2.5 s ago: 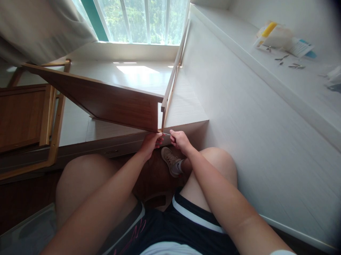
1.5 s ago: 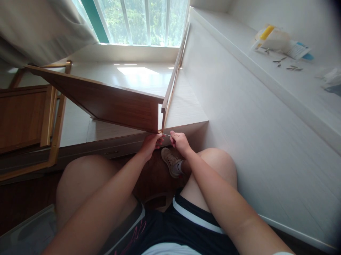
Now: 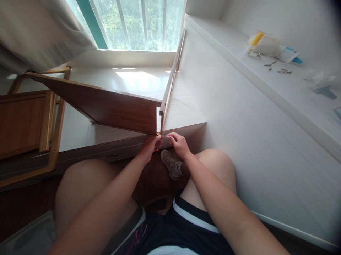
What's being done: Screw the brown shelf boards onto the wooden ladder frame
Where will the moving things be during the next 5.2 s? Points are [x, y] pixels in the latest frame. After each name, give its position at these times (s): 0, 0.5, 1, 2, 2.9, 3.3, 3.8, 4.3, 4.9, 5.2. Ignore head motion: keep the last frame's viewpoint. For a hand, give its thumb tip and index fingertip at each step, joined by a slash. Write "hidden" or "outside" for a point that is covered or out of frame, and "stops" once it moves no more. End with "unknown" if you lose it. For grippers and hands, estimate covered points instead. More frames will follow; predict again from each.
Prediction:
small metal screwdriver: [167, 137] [167, 137] [168, 138] [168, 137] [174, 131] [171, 133] [168, 136] stops
right hand: [168, 137]/[167, 138] [171, 138]/[168, 141] [170, 133]/[171, 143] [171, 134]/[172, 143] [177, 131]/[177, 139] [174, 132]/[174, 141] [171, 134]/[171, 142] [170, 134]/[171, 144] stops

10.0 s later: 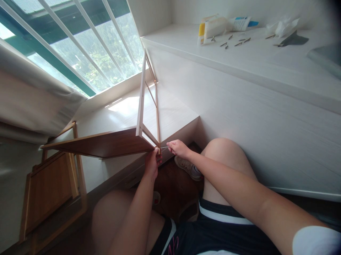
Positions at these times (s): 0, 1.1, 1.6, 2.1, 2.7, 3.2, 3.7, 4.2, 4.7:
small metal screwdriver: [166, 147] [166, 147] [168, 142] [165, 142] [148, 127] [147, 127] [145, 125] stops
wooden ladder frame: [150, 93] [150, 93] [150, 92] [149, 97] [129, 90] [126, 91] stops
brown shelf board: [108, 144] [108, 144] [109, 144] [111, 145] [88, 147] stops
left hand: [158, 148]/[160, 150] [157, 148]/[160, 150] [158, 148]/[161, 150] [156, 148]/[161, 152] [127, 139]/[148, 138] [131, 132]/[146, 132] stops
right hand: [166, 143]/[171, 151] [166, 144]/[171, 152] [169, 140]/[173, 148] [168, 141]/[172, 149] [147, 119]/[161, 133] [147, 119]/[159, 132] [143, 118]/[159, 129] [145, 123]/[158, 132] [143, 117]/[158, 131]

